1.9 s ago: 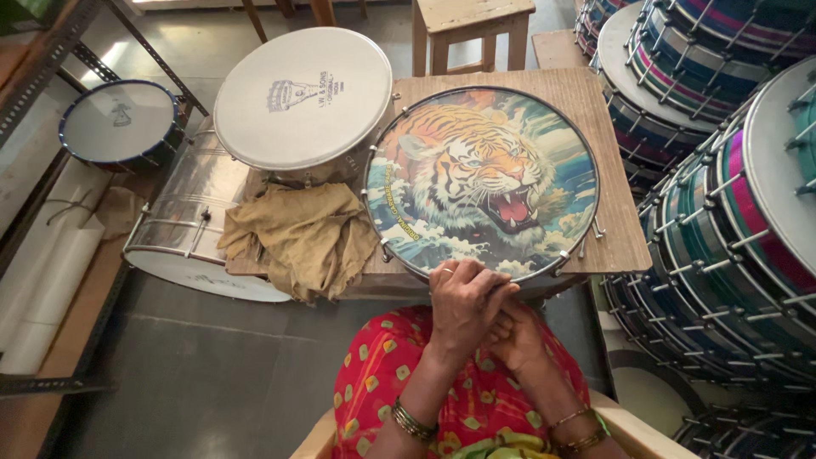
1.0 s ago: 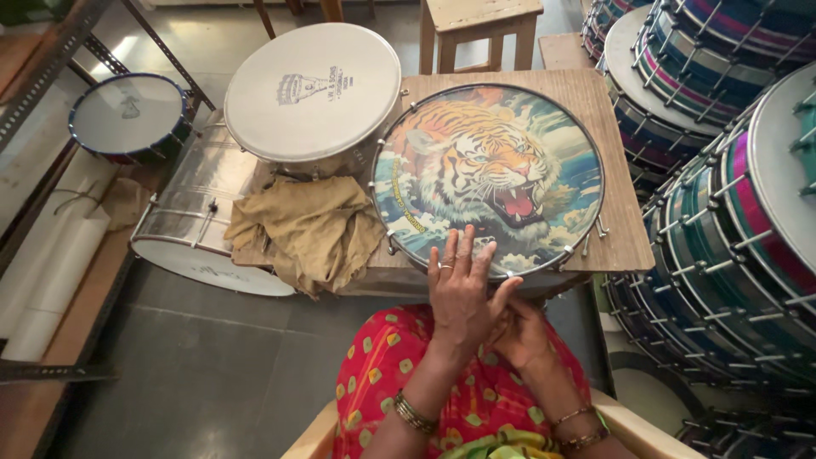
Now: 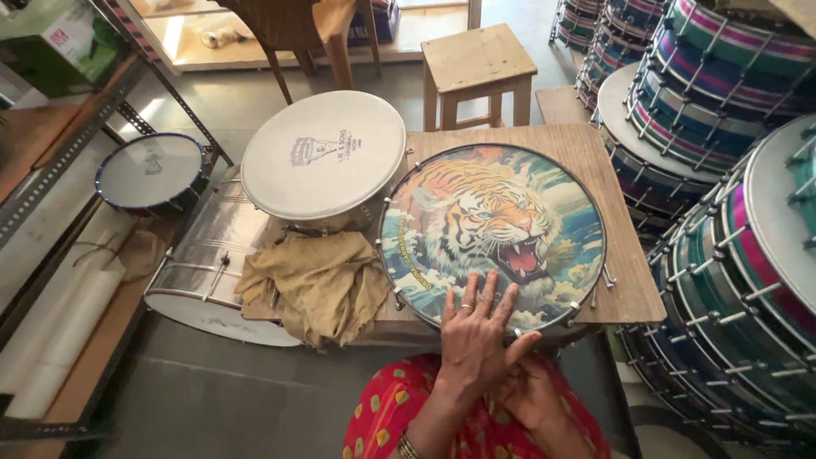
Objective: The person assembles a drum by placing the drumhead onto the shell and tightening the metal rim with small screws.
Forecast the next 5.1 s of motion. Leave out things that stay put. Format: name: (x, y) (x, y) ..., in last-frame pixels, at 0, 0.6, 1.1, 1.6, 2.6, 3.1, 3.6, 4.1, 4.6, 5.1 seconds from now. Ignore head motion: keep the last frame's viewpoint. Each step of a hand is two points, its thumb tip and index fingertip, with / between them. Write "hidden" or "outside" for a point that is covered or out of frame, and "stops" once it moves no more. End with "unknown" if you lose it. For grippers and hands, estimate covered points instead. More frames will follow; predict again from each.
left hand: (539, 334)/(514, 283) (537, 335)/(512, 284) (524, 350)/(507, 296) (525, 354)/(519, 309) (524, 349)/(519, 312) (524, 348)/(520, 311) (524, 350)/(520, 313) (526, 349)/(521, 312) (536, 355)/(519, 313) (569, 344)/(561, 292)
right hand: (522, 349)/(516, 358) (513, 349)/(519, 368) (503, 355)/(505, 370) (501, 352)/(478, 342) (500, 362)/(480, 350) (498, 369)/(483, 351) (498, 360)/(481, 345) (496, 385)/(495, 353) (527, 350)/(516, 349) (471, 306)/(448, 304)

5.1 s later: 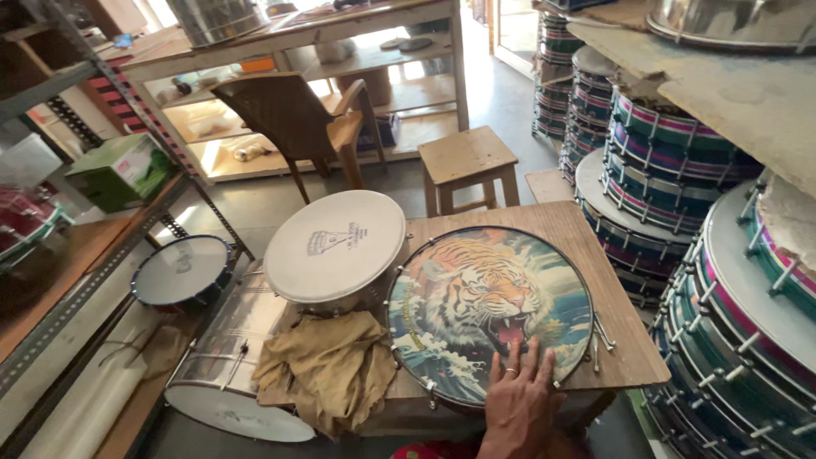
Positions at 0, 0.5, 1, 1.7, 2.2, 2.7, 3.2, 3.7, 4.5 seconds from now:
tiger-print drum: (490, 315) (489, 302) (490, 299) (490, 304) (491, 299) (493, 297) (490, 305) stops
left hand: (565, 399)/(550, 349) (559, 387)/(546, 342) (565, 374)/(551, 341) (563, 379)/(559, 348) (557, 382)/(543, 369) (561, 377)/(545, 369) (561, 386)/(545, 375) (560, 388)/(545, 377) (553, 385)/(541, 375)
right hand: (473, 372)/(452, 373) (552, 406)/(515, 403) (520, 413)/(516, 394) (516, 422)/(517, 395) (547, 413)/(533, 400) (559, 403)/(547, 390) (561, 402)/(540, 397) (559, 407)/(552, 415) (558, 402)/(557, 423)

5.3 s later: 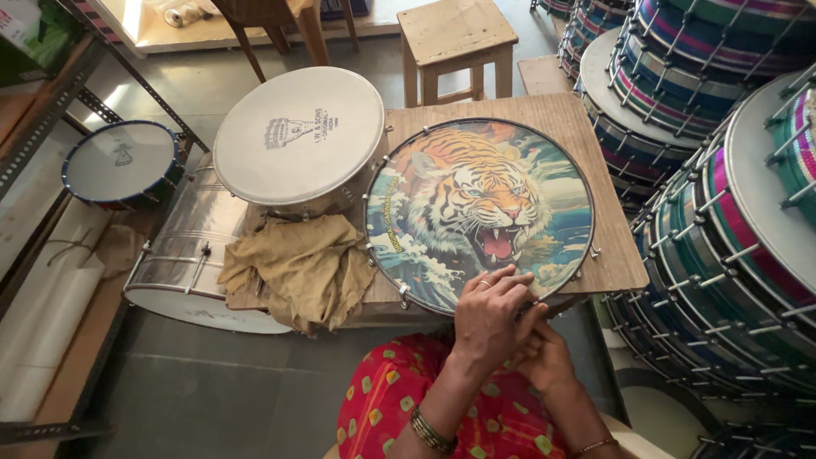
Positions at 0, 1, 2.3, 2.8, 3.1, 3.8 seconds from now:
left hand: (541, 306)/(528, 298) (508, 287)/(503, 275) (478, 311)/(474, 301) (480, 312)/(475, 300) (414, 301)/(406, 288) (420, 299)/(416, 286)
right hand: (540, 313)/(536, 328) (535, 318)/(513, 330) (487, 323)/(474, 311) (488, 318)/(480, 315) (491, 324)/(466, 329) (432, 311)/(421, 309)

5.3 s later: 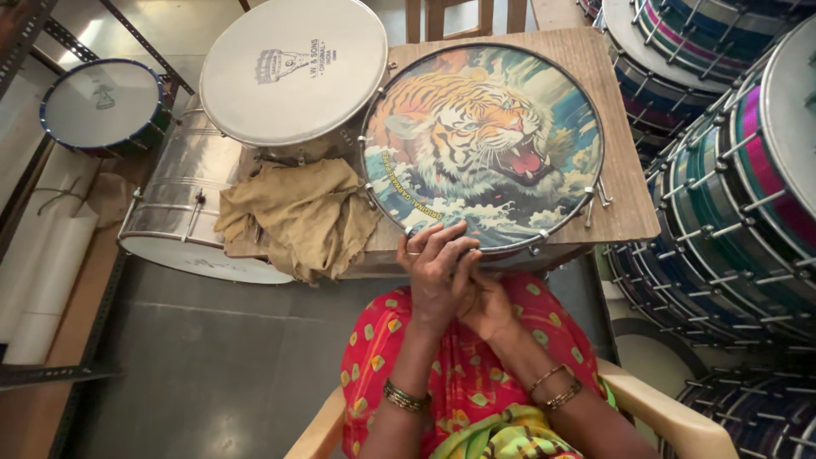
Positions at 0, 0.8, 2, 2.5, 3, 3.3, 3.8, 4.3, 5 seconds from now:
tiger-print drum: (482, 148) (480, 151) (474, 164) (472, 163) (477, 163) (483, 164) (496, 173) (498, 151) (492, 165)
left hand: (476, 253)/(472, 243) (412, 238)/(411, 217) (416, 246)/(415, 233) (412, 246)/(414, 233) (410, 240)/(411, 227) (402, 236)/(404, 222) (400, 227)/(395, 210) (522, 255)/(517, 236) (566, 251)/(542, 246)
right hand: (477, 264)/(460, 254) (478, 275)/(468, 274) (426, 260)/(405, 254) (421, 257)/(399, 251) (442, 275)/(428, 280) (499, 281)/(482, 282) (490, 291)/(480, 294) (541, 261)/(518, 257) (525, 268)/(530, 257)

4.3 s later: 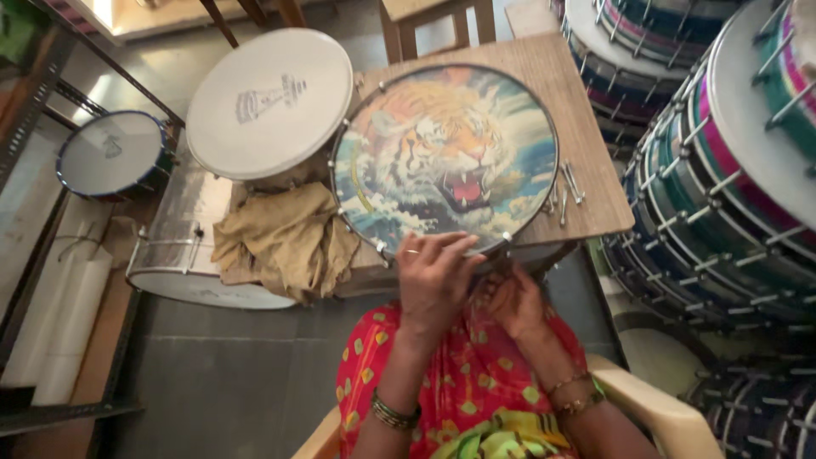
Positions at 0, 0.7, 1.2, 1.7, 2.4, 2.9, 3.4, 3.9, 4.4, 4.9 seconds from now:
metal tension bolt: (564, 209) (564, 209) (564, 209) (564, 209) (564, 209) (564, 209) (564, 209) (564, 209) (581, 220) (579, 210)
left hand: (479, 257)/(471, 239) (523, 251)/(501, 248) (524, 252)/(502, 247) (469, 246)/(458, 242) (451, 270)/(441, 257) (452, 269)/(445, 260) (419, 258)/(415, 247) (368, 240)/(359, 225) (464, 263)/(458, 234) (455, 263)/(457, 236)
right hand: (517, 264)/(496, 262) (502, 272)/(507, 261) (510, 267)/(510, 262) (486, 296)/(482, 297) (462, 282)/(446, 278) (458, 282)/(446, 288) (521, 275)/(517, 274) (567, 219)/(585, 213) (575, 220)/(581, 219) (571, 223)/(567, 221)

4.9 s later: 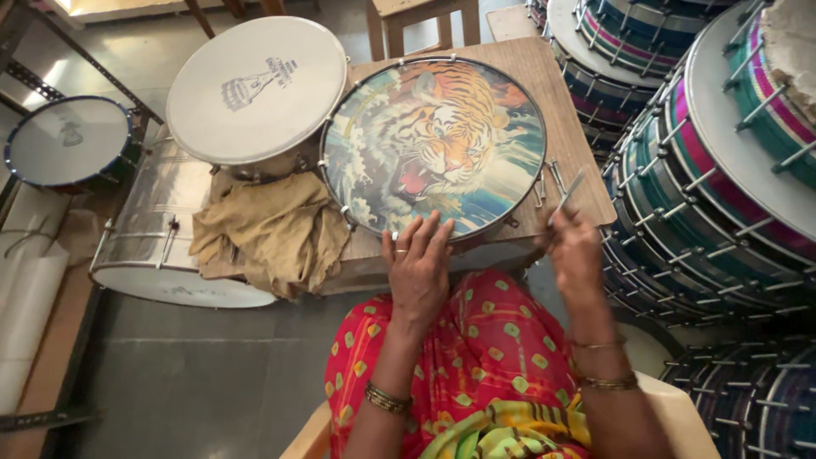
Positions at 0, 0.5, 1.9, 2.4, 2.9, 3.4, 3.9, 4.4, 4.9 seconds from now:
metal tension bolt: (566, 198) (646, 41) (455, 276) (457, 270) (464, 256) hidden hidden hidden hidden
left hand: (447, 248)/(449, 222) (441, 247)/(446, 227) (437, 249)/(447, 226) (439, 245)/(448, 226) (440, 250)/(449, 228) (447, 255)/(460, 235) (452, 257)/(454, 249) (456, 263)/(460, 247) (455, 275)/(454, 250)
right hand: (558, 211)/(554, 209) (642, 64)/(633, 71) (483, 288)/(477, 290) (479, 297)/(472, 293) (476, 269)/(476, 263) (479, 261)/(481, 250) (479, 258)/(472, 255) (474, 262)/(470, 256) (472, 264)/(466, 264)

